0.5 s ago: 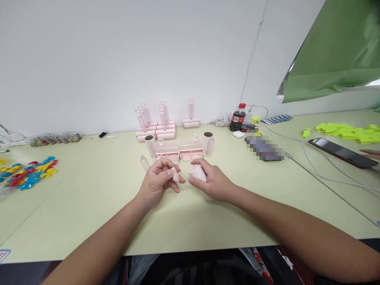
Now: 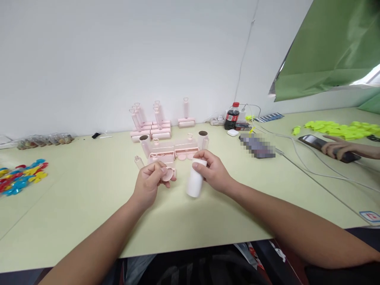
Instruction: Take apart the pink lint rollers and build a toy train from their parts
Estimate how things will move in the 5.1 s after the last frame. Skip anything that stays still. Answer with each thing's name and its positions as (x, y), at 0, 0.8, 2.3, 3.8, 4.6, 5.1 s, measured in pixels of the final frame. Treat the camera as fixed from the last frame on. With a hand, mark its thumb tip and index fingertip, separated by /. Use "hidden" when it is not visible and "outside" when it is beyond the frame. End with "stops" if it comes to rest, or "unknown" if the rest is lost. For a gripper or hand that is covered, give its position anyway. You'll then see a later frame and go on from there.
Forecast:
white adhesive roll: (196, 179) (192, 165) (191, 168) (194, 160) (193, 163) (185, 180)
pink round end cap: (167, 175) (174, 165) (174, 168) (179, 157) (179, 167) (173, 193)
pink roller housing: (164, 174) hidden hidden (164, 169) (161, 194) (163, 185)
left hand: (168, 168)/(161, 180) (175, 172)/(164, 151) (178, 177)/(169, 159) (171, 174)/(172, 160) (176, 176)/(172, 183) (173, 169)/(171, 166)
right hand: (192, 165)/(193, 160) (199, 160)/(197, 159) (198, 162)/(195, 162) (203, 153)/(199, 154) (201, 154)/(199, 153) (190, 169)/(189, 165)

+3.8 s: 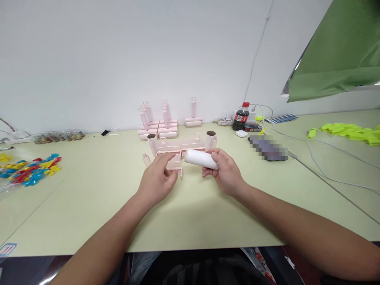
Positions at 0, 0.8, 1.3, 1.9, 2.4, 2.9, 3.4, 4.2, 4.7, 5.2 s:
white adhesive roll: (201, 159) (200, 163) (192, 179) (190, 186) (189, 188) (201, 190) (200, 187) (196, 201) (196, 200) (195, 204)
pink round end cap: (186, 156) (186, 166) (179, 191) (183, 202) hidden hidden hidden hidden hidden hidden
pink roller housing: (171, 167) (168, 191) (170, 182) (173, 186) (175, 188) (188, 186) (190, 194) (191, 196) (187, 193) (186, 193)
left hand: (177, 173)/(179, 158) (182, 175)/(178, 181) (180, 168)/(177, 165) (182, 161)/(183, 167) (185, 164)/(186, 173) (193, 194)/(196, 179) (200, 207)/(197, 188) (200, 210)/(199, 186) (195, 202)/(199, 183) (196, 202)/(197, 183)
right hand: (211, 153)/(206, 154) (209, 153)/(206, 152) (197, 168)/(196, 164) (193, 173)/(189, 168) (197, 166)/(191, 170) (205, 184)/(181, 179) (199, 185)/(188, 195) (199, 180)/(184, 202) (194, 176)/(188, 201) (192, 180)/(188, 205)

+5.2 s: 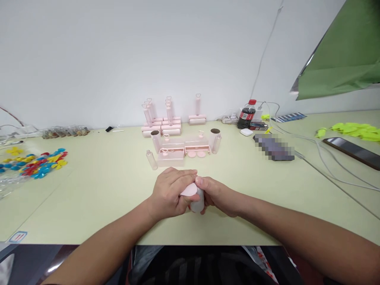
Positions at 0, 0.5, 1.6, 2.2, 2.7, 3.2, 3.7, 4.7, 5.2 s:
white adhesive roll: (198, 201) (197, 201) (192, 189) (203, 173) (210, 168) (210, 170) (211, 170) (204, 171) (204, 172)
pink roller housing: (189, 190) (188, 188) (186, 184) (193, 174) (200, 167) (200, 171) (202, 170) (195, 173) (195, 173)
clear roller handle: (152, 160) (152, 160) (152, 160) (152, 160) (161, 155) (182, 174) (185, 173) (181, 174) (181, 175)
left hand: (199, 199)/(200, 181) (200, 196)/(198, 179) (186, 171)/(192, 176) (153, 154)/(142, 145) (166, 160)/(161, 160) (187, 179)/(181, 175) (188, 179)/(185, 173) (184, 178)/(180, 176) (184, 178)/(180, 177)
right hand: (195, 177)/(191, 201) (194, 176)/(190, 201) (187, 204)/(186, 196) (193, 177)/(194, 172) (201, 168)/(198, 166) (204, 172)/(197, 170) (203, 172)/(198, 168) (195, 173)/(196, 168) (195, 174)/(196, 168)

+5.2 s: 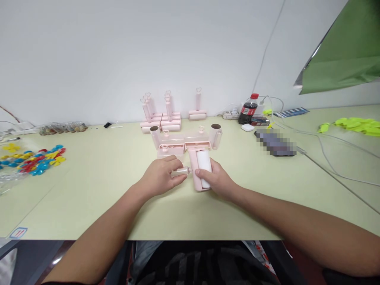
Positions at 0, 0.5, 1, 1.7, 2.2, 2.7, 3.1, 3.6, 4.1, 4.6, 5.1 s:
white adhesive roll: (204, 169) (204, 170) (204, 170) (211, 170) (220, 170) (210, 182) (222, 171) (234, 160) (240, 169) (244, 171) (245, 171)
pink roller housing: (195, 169) (195, 170) (195, 171) (199, 172) (208, 164) (219, 179) (217, 192) (225, 156) (229, 164) (233, 167) (234, 167)
clear roller handle: (181, 171) (181, 172) (182, 172) (184, 172) (191, 150) (206, 150) (206, 162) (205, 171) hidden hidden hidden
pink heart-loop handle cap: (164, 148) (164, 148) (164, 148) (164, 148) (165, 148) (165, 147) (165, 147) (192, 171) (197, 180) (198, 182) (199, 183)
left hand: (184, 174)/(180, 173) (185, 175)/(181, 174) (186, 176)/(182, 174) (193, 179)/(186, 174) (178, 156)/(172, 143) (165, 149)/(167, 140) (167, 147)/(168, 148) (193, 170)/(188, 171) (201, 180)/(192, 191) (203, 183)/(192, 193) (203, 184)/(192, 192)
right hand: (195, 170)/(196, 165) (195, 171)/(196, 166) (194, 171)/(195, 166) (209, 154)/(192, 167) (214, 148)/(200, 152) (209, 152)/(201, 151) (203, 168)/(200, 163) (209, 173)/(204, 173) (203, 179)/(206, 182) stops

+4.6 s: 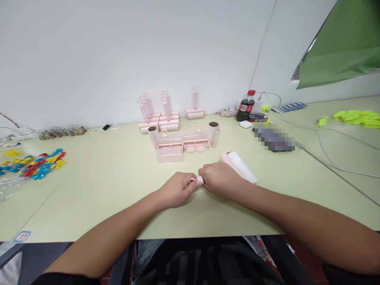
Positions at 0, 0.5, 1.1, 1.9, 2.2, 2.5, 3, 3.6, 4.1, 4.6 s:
white adhesive roll: (243, 168) (244, 167) (242, 164) (241, 165) (240, 165) (231, 168) (206, 176) (204, 172) (197, 175) hidden
pink roller housing: (232, 165) (233, 164) (232, 163) (231, 163) (230, 162) (222, 150) (217, 173) (215, 170) (205, 173) (194, 168)
clear roller handle: hidden hidden hidden hidden hidden hidden (234, 162) (234, 162) (218, 165) (209, 167)
pink heart-loop handle cap: (197, 180) (198, 181) (195, 176) (195, 176) (195, 176) (216, 187) (276, 146) (275, 145) (246, 154) (234, 166)
translucent roller cover: (170, 156) (170, 156) (170, 156) (170, 156) (170, 156) (173, 156) (182, 160) (194, 175) (194, 176) (184, 168)
left hand: (202, 181)/(192, 191) (202, 182)/(192, 191) (202, 171)/(195, 186) (202, 172)/(194, 187) (199, 171)/(193, 187) (177, 159)/(177, 150) (182, 165)/(180, 151) (197, 168)/(202, 160) (198, 168)/(204, 160) (191, 160)/(192, 156)
right hand: (203, 180)/(206, 182) (201, 180)/(206, 181) (202, 173)/(205, 178) (201, 173)/(205, 177) (201, 173)/(204, 179) (201, 173)/(204, 180) (242, 155)/(246, 164) (242, 152)/(245, 159) (219, 158)/(223, 164) (210, 174)/(203, 165)

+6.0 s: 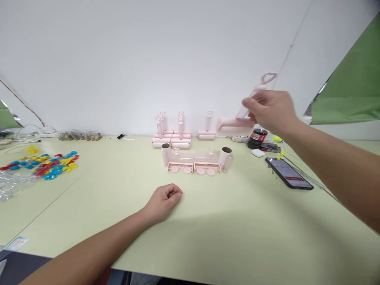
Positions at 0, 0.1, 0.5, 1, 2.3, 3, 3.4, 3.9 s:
pink roller housing: (236, 123) (225, 123) (209, 137) stops
clear roller handle: (250, 104) (231, 110) (212, 127) stops
pink heart-loop handle cap: (266, 81) (242, 92) (215, 117) (212, 117) stops
translucent roller cover: (234, 131) (224, 130) (209, 142) stops
white adhesive roll: (224, 158) (224, 158) (224, 158) (224, 158) (223, 125) (191, 173) (195, 175) (198, 181)
left hand: (182, 194)/(180, 199) (181, 195)/(180, 199) (180, 194)/(178, 199) (180, 195)/(179, 199) (180, 176)/(182, 183) (197, 174)/(195, 175) (202, 184)/(197, 176) (197, 189)/(193, 180)
right hand: (244, 101)/(245, 112) (227, 108)/(231, 114) (206, 129)/(212, 129) (204, 128)/(210, 130) (226, 128)/(221, 120) (210, 183)/(207, 178) (210, 184)/(205, 175) (211, 185)/(209, 183)

